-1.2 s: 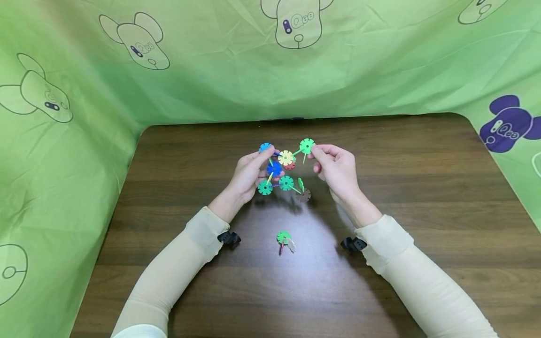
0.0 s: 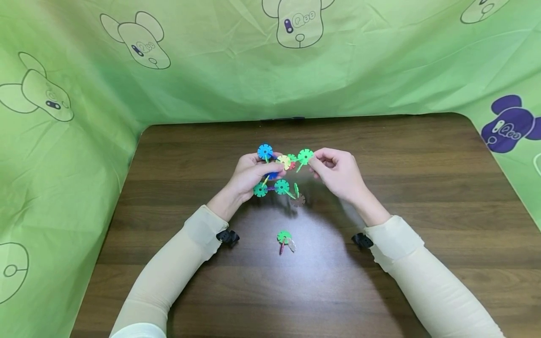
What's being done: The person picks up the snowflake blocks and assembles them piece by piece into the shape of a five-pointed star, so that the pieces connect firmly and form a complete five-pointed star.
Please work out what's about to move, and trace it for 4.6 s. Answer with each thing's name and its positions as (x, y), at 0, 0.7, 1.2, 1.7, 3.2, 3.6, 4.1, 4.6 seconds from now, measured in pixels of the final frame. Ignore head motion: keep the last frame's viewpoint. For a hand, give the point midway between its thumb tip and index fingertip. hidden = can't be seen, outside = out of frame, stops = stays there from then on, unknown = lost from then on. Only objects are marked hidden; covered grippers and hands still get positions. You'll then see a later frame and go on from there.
multicolored snowflake block assembly: (274, 176) (274, 179) (264, 172) (261, 172) (265, 170) (267, 171) (269, 172) (276, 175)
green snowflake block with two green legs: (305, 157) (303, 160) (290, 149) (284, 146) (286, 142) stops
left hand: (297, 162) (297, 164) (285, 157) (279, 155) (282, 154) (285, 155) (287, 156) (290, 157)
right hand: (324, 162) (321, 164) (314, 156) (303, 164) (307, 163) (307, 163) (309, 161) (312, 158)

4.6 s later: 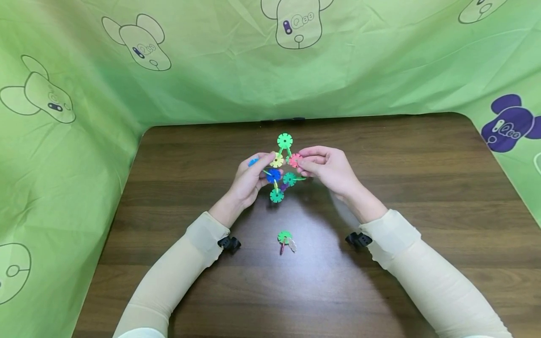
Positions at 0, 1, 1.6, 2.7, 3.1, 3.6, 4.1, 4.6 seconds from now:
multicolored snowflake block assembly: (276, 175) (283, 182) (283, 185) (265, 169) (265, 169) (267, 172) (277, 181) (282, 184)
green snowflake block with two green legs: (285, 142) (274, 150) (274, 152) (247, 143) (246, 143) (250, 145) (263, 151) (268, 154)
red snowflake block: (295, 161) (292, 164) (291, 165) (265, 149) (266, 150) (268, 152) (281, 161) (286, 165)
green snowflake block with pink and white legs: (285, 239) (285, 239) (285, 239) (285, 239) (286, 246) (292, 243) (308, 156) (306, 157)
left hand: (289, 157) (299, 158) (299, 160) (272, 148) (272, 149) (275, 150) (289, 153) (294, 157)
right hand: (312, 159) (310, 162) (309, 162) (297, 233) (296, 240) (301, 234) (325, 158) (324, 156)

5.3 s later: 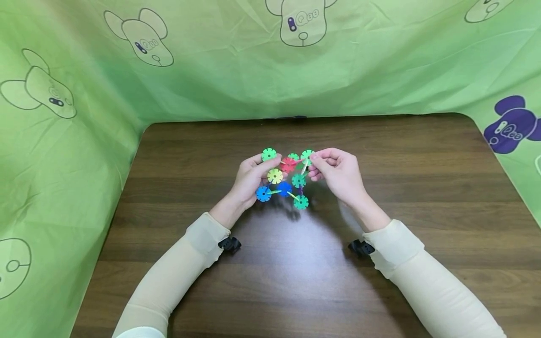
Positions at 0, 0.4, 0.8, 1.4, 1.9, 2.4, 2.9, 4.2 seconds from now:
multicolored snowflake block assembly: (284, 186) (290, 193) (287, 202) (280, 193) (279, 192) (279, 187) (283, 183) (288, 189)
green snowflake block with two green legs: (269, 155) (275, 173) (270, 188) (258, 182) (255, 180) (255, 178) (258, 178) (262, 188)
red snowflake block: (288, 165) (289, 173) (283, 186) (272, 177) (269, 175) (269, 171) (272, 168) (276, 175)
green snowflake block with pink and white legs: (307, 158) (307, 164) (297, 170) (284, 160) (280, 158) (278, 154) (278, 149) (278, 156)
single green snowflake block: (293, 158) (293, 158) (293, 158) (293, 158) (294, 157) (297, 159) (293, 168) (293, 171)
left hand: (295, 159) (299, 165) (304, 173) (291, 165) (287, 163) (286, 158) (288, 153) (295, 159)
right hand: (325, 158) (325, 163) (315, 169) (311, 154) (308, 158) (313, 159) (312, 168) (310, 170)

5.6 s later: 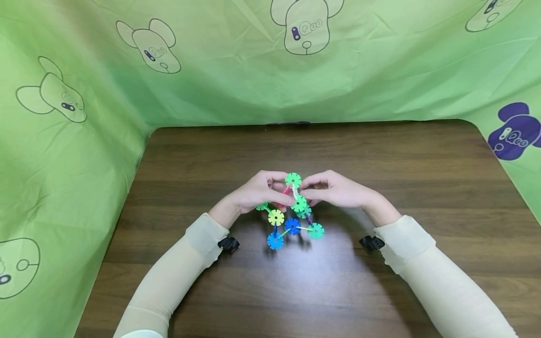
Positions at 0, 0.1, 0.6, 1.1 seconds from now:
multicolored snowflake block assembly: (291, 218) (289, 215) (292, 201) hidden
red snowflake block: (281, 206) (279, 203) (278, 188) hidden
green snowflake block with pink and white legs: (292, 181) (289, 177) (279, 165) hidden
single green snowflake block: (299, 203) (297, 199) (293, 179) hidden
left hand: (309, 194) (307, 191) (302, 176) unknown
right hand: (313, 192) (316, 190) (322, 178) unknown

